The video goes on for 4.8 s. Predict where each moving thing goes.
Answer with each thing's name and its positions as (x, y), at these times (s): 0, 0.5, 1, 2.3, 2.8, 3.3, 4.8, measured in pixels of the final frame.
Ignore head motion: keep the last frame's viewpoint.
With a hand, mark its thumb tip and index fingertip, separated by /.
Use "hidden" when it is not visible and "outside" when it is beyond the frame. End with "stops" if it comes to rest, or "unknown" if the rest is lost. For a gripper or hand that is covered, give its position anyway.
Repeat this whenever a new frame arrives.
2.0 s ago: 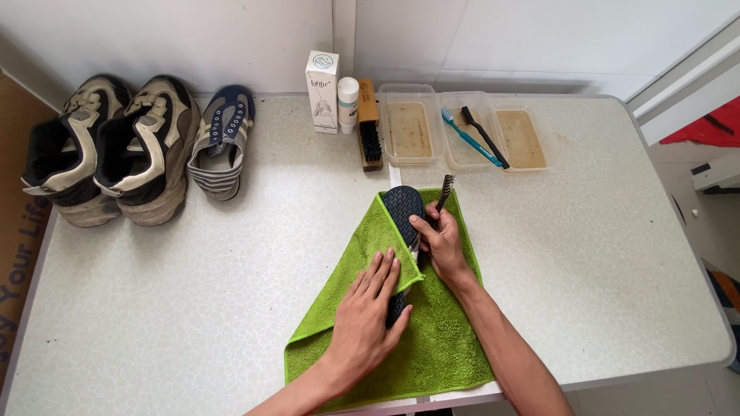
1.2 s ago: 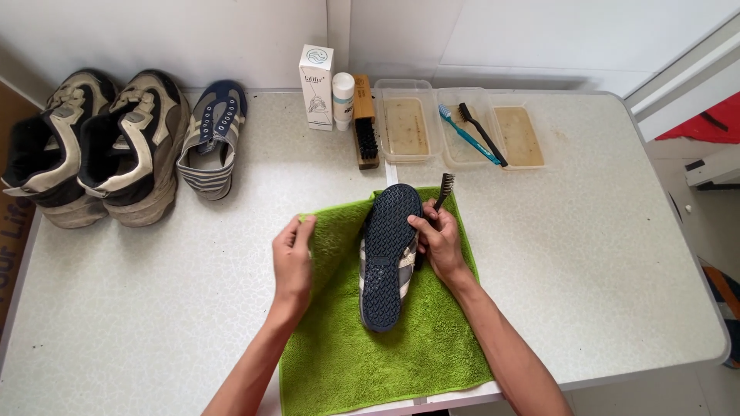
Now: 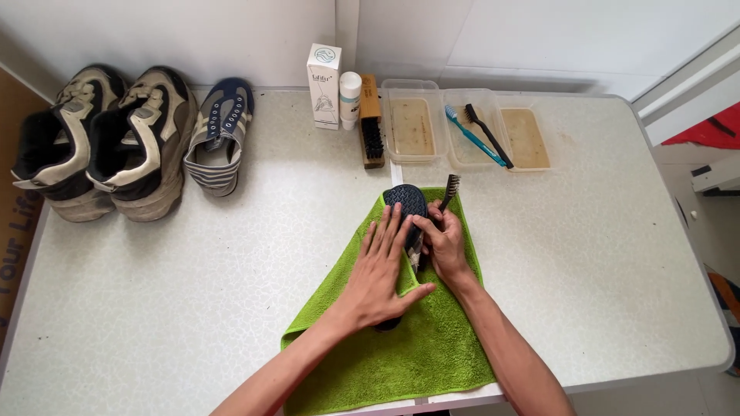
green microfiber towel: (416, 329) (440, 325) (426, 321) (424, 326) (422, 321) (344, 309) (344, 309)
blue and gray slip-on sneaker: (408, 201) (410, 198) (411, 204) (414, 202) (414, 205) (394, 257) (377, 268)
slim black cleaning brush: (443, 207) (443, 205) (443, 207) (448, 207) (448, 206) (449, 207) (427, 228)
left hand: (436, 287)/(411, 216) (425, 260)/(415, 220) (431, 239)/(404, 194) (437, 273)/(417, 218) (412, 295)/(405, 252) (280, 223)/(277, 209) (357, 236)/(379, 246)
right hand: (414, 216)/(434, 218) (418, 215)/(432, 216) (416, 216)/(436, 216) (417, 212)/(441, 218) (418, 215)/(440, 220) (423, 211)/(442, 218) (417, 226)/(418, 227)

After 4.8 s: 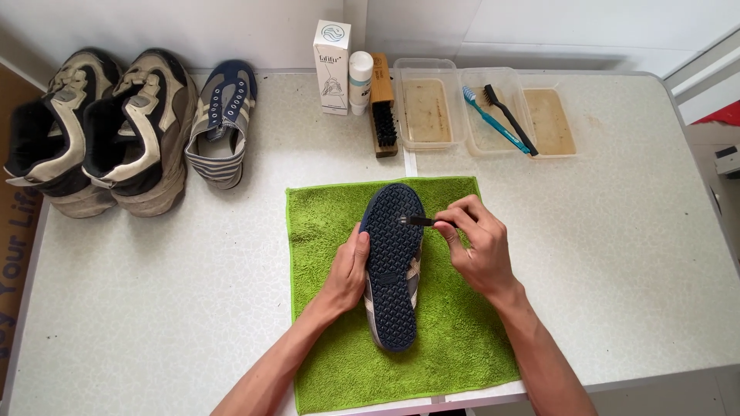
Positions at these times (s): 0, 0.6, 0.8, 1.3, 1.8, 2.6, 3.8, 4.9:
left hand: (370, 232)/(393, 243) (376, 235)/(387, 249) (378, 237)/(386, 249) (377, 234)/(386, 246) (380, 235)/(388, 245) (381, 234)/(389, 244) (382, 235)/(390, 245) (332, 213)/(308, 192)
right hand: (435, 221)/(434, 222) (399, 253)/(407, 253) (401, 251)/(413, 256) (401, 246)/(415, 258) (399, 247)/(414, 261) (406, 252)/(419, 259) (401, 247)/(416, 258) (407, 222)/(440, 217)

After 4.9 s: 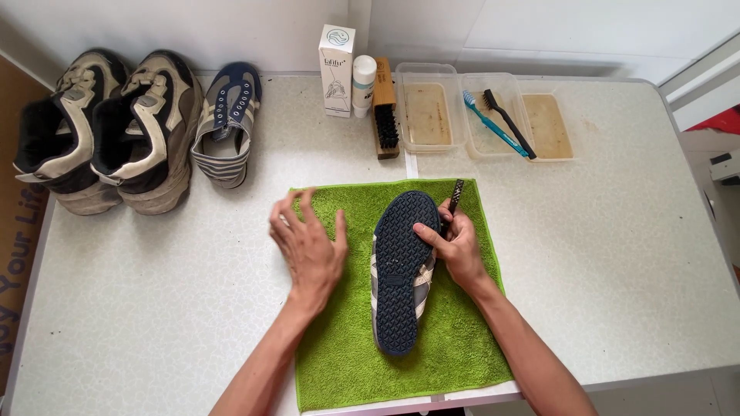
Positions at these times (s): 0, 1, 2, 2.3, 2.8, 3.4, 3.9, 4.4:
green microfiber towel: (361, 295) (432, 306) (358, 311) (363, 318) (360, 307) (360, 313) stops
blue and gray slip-on sneaker: (401, 272) (408, 289) (403, 274) (406, 279) (403, 273) stops
left hand: (337, 213)/(314, 192) (411, 278)/(388, 261) (377, 245)/(373, 211) (397, 259)/(384, 221) (352, 221)/(330, 186) (383, 248)/(381, 220) (396, 251)/(386, 247) (394, 253)/(376, 223)

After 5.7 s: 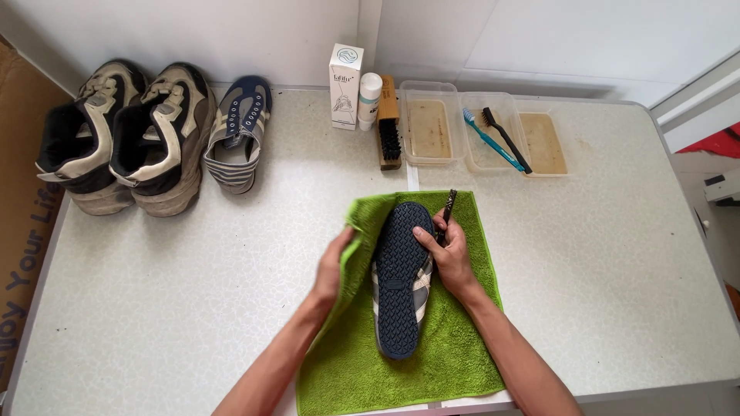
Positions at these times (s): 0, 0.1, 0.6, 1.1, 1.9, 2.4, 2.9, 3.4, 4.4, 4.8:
green microfiber towel: (362, 300) (363, 301) (443, 312) (424, 328) (407, 314) stops
blue and gray slip-on sneaker: (400, 280) (400, 281) (413, 282) (402, 284) (412, 281) (409, 283) (422, 273) (409, 264) (405, 257) (409, 246)
slim black cleaning brush: (445, 218) (445, 220) (444, 219) (445, 220) (448, 222) (440, 232) (453, 221) (452, 219) (468, 222) (468, 222)
left hand: (350, 236)/(363, 223) (343, 225)/(359, 209) (412, 257)/(411, 218) (386, 236)/(379, 200) (413, 291)/(411, 246) (422, 297)/(406, 248) (413, 320)/(398, 223) (383, 274)/(399, 235) (370, 258)/(356, 282) (371, 262)/(381, 235)
right hand: (408, 227)/(434, 229) (405, 230)/(433, 230) (414, 228)/(436, 228) (410, 229)/(436, 229) (438, 225)/(445, 227) (406, 279)/(432, 237) (445, 250)/(435, 221) (436, 233)/(444, 224) (440, 235)/(456, 227) (446, 226)/(459, 225)

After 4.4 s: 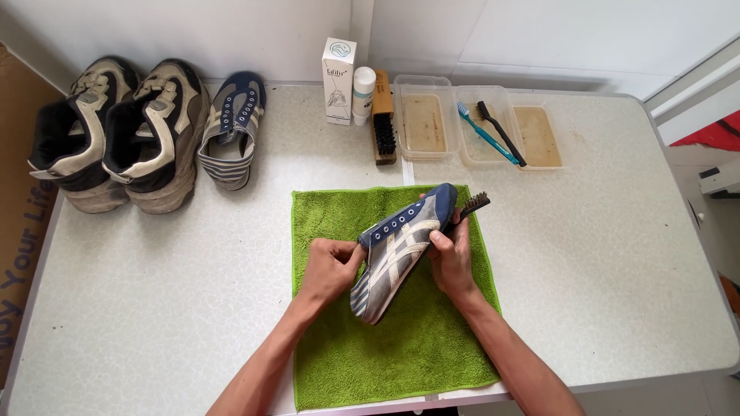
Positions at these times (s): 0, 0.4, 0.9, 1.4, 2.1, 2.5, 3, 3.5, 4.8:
blue and gray slip-on sneaker: (400, 251) (403, 240) (409, 239) (417, 227) (371, 242) (354, 255) (354, 261) (357, 262) (360, 267)
slim black cleaning brush: (461, 215) (462, 215) (468, 214) (491, 216) (445, 286) (430, 291) (435, 306) (433, 296) (440, 229)
left hand: (365, 252)/(352, 276) (366, 257)/(376, 229) (378, 311)/(381, 229) (377, 275)/(377, 233) (326, 241)/(342, 242) (351, 227)/(339, 244) (351, 232)/(333, 252) (349, 229)/(332, 254) (358, 236)/(349, 253)
right hand: (434, 228)/(450, 220) (440, 220)/(454, 218) (453, 208)/(461, 210) (457, 224)/(479, 215) (378, 290)/(402, 257) (378, 305)/(416, 291) (407, 333)/(427, 307) (406, 317)/(425, 296) (431, 233)/(428, 236)

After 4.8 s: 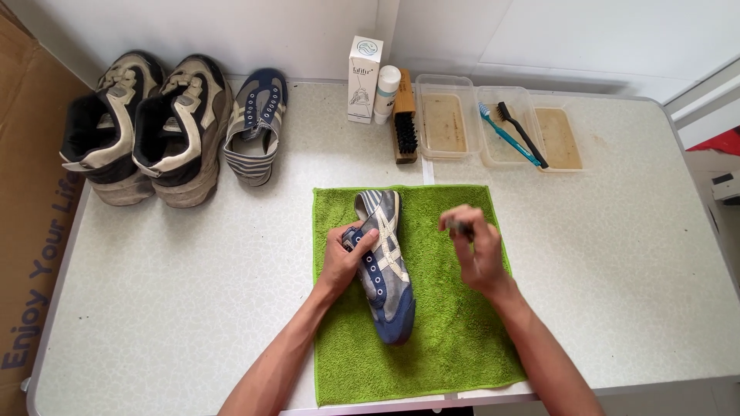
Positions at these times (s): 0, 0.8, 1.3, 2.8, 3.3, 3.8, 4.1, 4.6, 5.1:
slim black cleaning brush: (465, 229) (470, 142) (459, 226) (445, 288) (450, 284) (450, 278) (448, 286) stops
left hand: (382, 234)/(373, 251) (383, 246)/(376, 246) (391, 240)/(374, 249) (390, 241)/(383, 233) (390, 241)/(382, 230) (392, 241)/(385, 232) (391, 240)/(386, 234) (396, 237)/(380, 247) (394, 233)/(378, 245)
right hand: (456, 232)/(452, 236) (445, 135)/(444, 134) (434, 247)/(433, 239) (410, 328)/(409, 320) (418, 316)/(424, 318) (411, 308)/(427, 313) (412, 319)/(424, 322) (407, 315)/(419, 317) (416, 313)/(429, 311)

